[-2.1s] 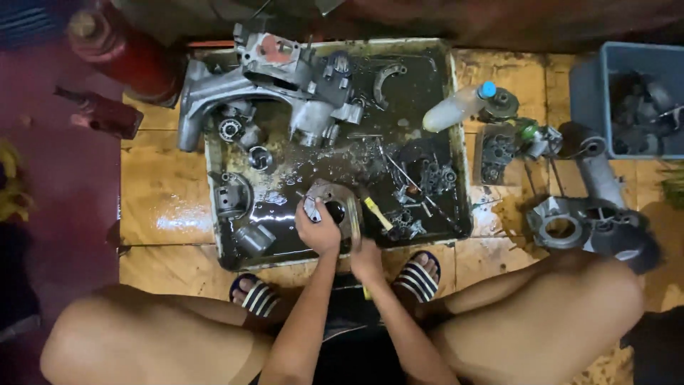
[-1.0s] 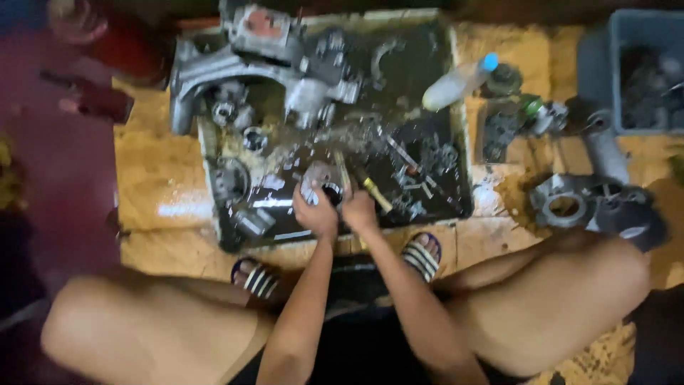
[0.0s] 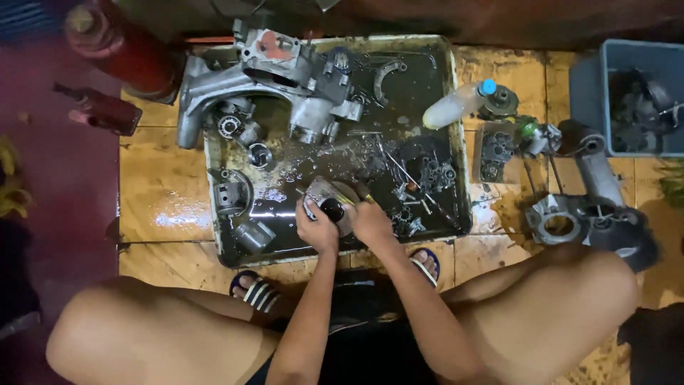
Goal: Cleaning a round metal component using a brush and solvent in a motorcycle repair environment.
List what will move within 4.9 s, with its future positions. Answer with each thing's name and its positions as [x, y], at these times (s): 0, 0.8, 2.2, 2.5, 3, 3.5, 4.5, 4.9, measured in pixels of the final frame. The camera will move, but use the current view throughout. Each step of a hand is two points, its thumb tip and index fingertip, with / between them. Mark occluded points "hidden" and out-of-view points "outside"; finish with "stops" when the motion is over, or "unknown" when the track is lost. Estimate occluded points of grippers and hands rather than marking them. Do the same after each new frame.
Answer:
yellow-handled wire brush: [351, 203] [363, 223] [344, 229] [359, 226] [355, 227] [357, 244] [353, 230] [351, 241]
left hand: [309, 201]/[304, 198] [306, 200]/[301, 194] [300, 200]/[293, 197] [307, 199]/[295, 197] [318, 182]/[308, 185] [317, 180]/[305, 181] [322, 185]/[301, 186] [318, 184]/[297, 186]
right hand: [350, 205]/[358, 221] [362, 216]/[367, 231] [343, 240]/[347, 224] [361, 223]/[359, 223] [355, 220]/[351, 237] [357, 239]/[349, 258] [356, 226]/[345, 239] [351, 238]/[340, 250]

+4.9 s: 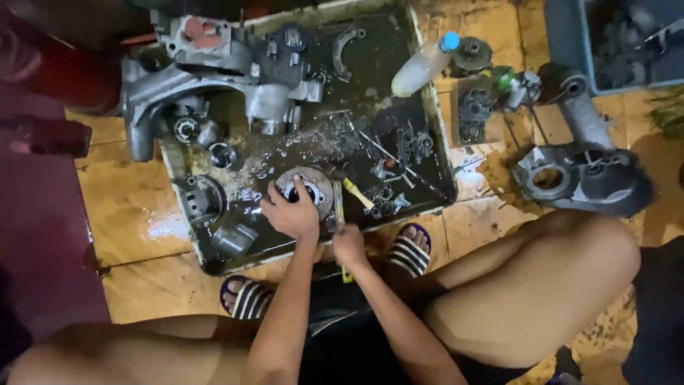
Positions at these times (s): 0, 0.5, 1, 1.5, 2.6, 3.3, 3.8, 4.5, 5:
yellow-handled wire brush: [341, 229] [343, 221] [344, 217] [339, 218] [337, 220] [345, 211] [346, 229] [346, 214] [345, 193]
left hand: [294, 176]/[273, 182] [296, 175]/[273, 175] [309, 178]/[286, 170] [308, 176]/[291, 161] [286, 170]/[266, 179] [294, 179]/[272, 184] [296, 177]/[273, 176] [299, 173]/[275, 172] [299, 169]/[276, 168]
right hand: [340, 226]/[331, 240] [341, 222]/[338, 230] [344, 212]/[341, 228] [337, 215]/[335, 227] [339, 215]/[329, 228] [347, 201]/[342, 217] [344, 225]/[340, 243] [341, 210]/[339, 227] [343, 187]/[345, 200]

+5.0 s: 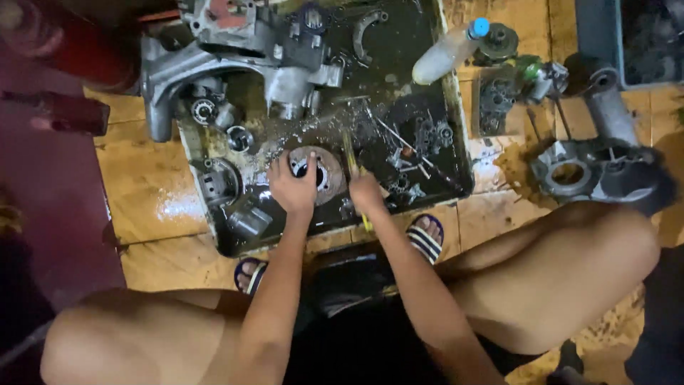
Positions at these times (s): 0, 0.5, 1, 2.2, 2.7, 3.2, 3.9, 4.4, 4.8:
yellow-handled wire brush: [356, 180] [355, 202] [359, 198] [363, 213] [361, 198] [362, 199] [371, 203] [364, 185] [359, 179]
right hand: [354, 173]/[355, 187] [352, 194]/[350, 212] [358, 189]/[356, 199] [358, 193]/[353, 202] [352, 181]/[349, 191] [351, 181]/[348, 191] [359, 181]/[358, 189] [368, 196]/[377, 178] [366, 194]/[366, 195]

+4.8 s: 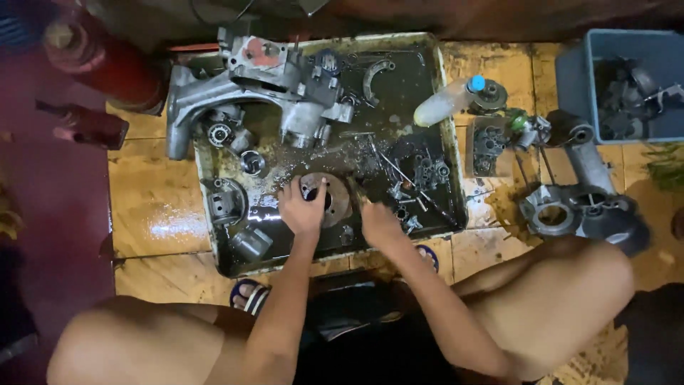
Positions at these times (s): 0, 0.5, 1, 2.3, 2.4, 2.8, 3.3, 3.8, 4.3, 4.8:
yellow-handled wire brush: [364, 205] [363, 201] [363, 204] [367, 194] [365, 218] [364, 218] [363, 193] [365, 216] [369, 187] [362, 217]
left hand: [325, 181]/[300, 178] [327, 185]/[303, 178] [327, 181]/[303, 179] [332, 183]/[308, 180] [328, 184]/[305, 178] [330, 181]/[307, 174] [329, 180]/[305, 174] [329, 178]/[305, 173] [328, 175]/[307, 169] [327, 171]/[309, 161]
right hand: [371, 220]/[370, 222] [362, 201]/[362, 206] [360, 215]/[357, 215] [365, 197]/[363, 192] [363, 223]/[361, 222] [363, 217]/[362, 215] [361, 194]/[361, 185] [364, 223]/[367, 210] [370, 196]/[369, 188] [364, 242]/[366, 209]

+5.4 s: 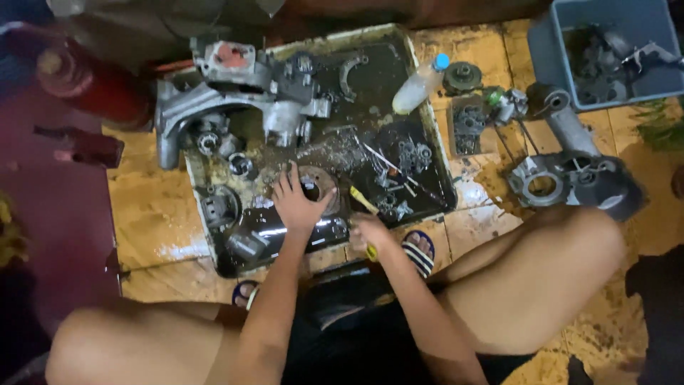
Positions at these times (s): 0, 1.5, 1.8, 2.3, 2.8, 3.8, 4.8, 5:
yellow-handled wire brush: [358, 227] [358, 209] [359, 205] [354, 188] [355, 198] [342, 217] [347, 227] [335, 211]
left hand: [333, 191]/[294, 163] [335, 193]/[296, 168] [335, 191]/[297, 164] [301, 181]/[276, 178] [295, 173]/[282, 177] [306, 173]/[286, 169] [299, 174]/[288, 173] [281, 179]/[275, 180]
right hand: [352, 217]/[354, 215] [354, 221]/[358, 204] [356, 216]/[358, 198] [352, 194]/[352, 180] [355, 209]/[354, 206] [340, 228]/[340, 210] [343, 234]/[345, 227] [335, 225]/[332, 203]

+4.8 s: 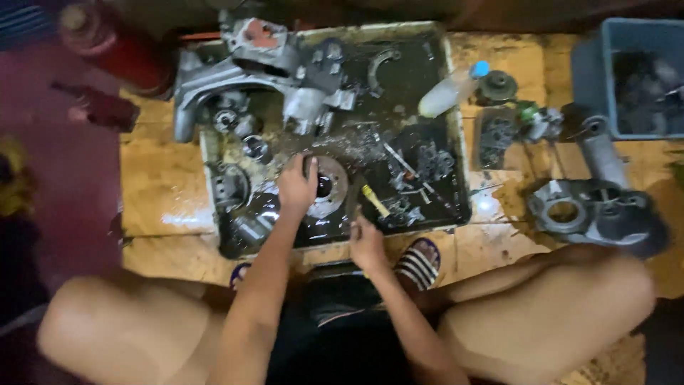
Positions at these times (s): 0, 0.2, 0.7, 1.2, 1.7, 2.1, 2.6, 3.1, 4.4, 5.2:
round rusty metal cylinder block: [322, 186] [322, 186] [320, 184] [322, 181] [329, 181] [332, 181] [329, 177] [335, 172] [325, 180] [327, 173]
yellow-handled wire brush: [357, 220] [349, 203] [338, 174] [350, 216] [330, 170] [323, 196] [326, 209] [339, 191] [363, 181] [352, 184]
left hand: [317, 160]/[305, 157] [298, 163]/[290, 162] [294, 173]/[295, 174] [292, 174]/[294, 176] [295, 187]/[298, 182] [295, 199]/[302, 196] [319, 210]/[312, 206] [313, 203]/[319, 203] [294, 182]/[281, 172] [322, 205]/[298, 150]
right hand: [352, 227]/[355, 220] [347, 217]/[347, 194] [341, 190]/[341, 193] [348, 231]/[349, 199] [334, 183]/[323, 159] [345, 210]/[343, 217] [342, 217]/[329, 214] [346, 201]/[343, 206] [358, 186]/[363, 175] [340, 180]/[337, 181]

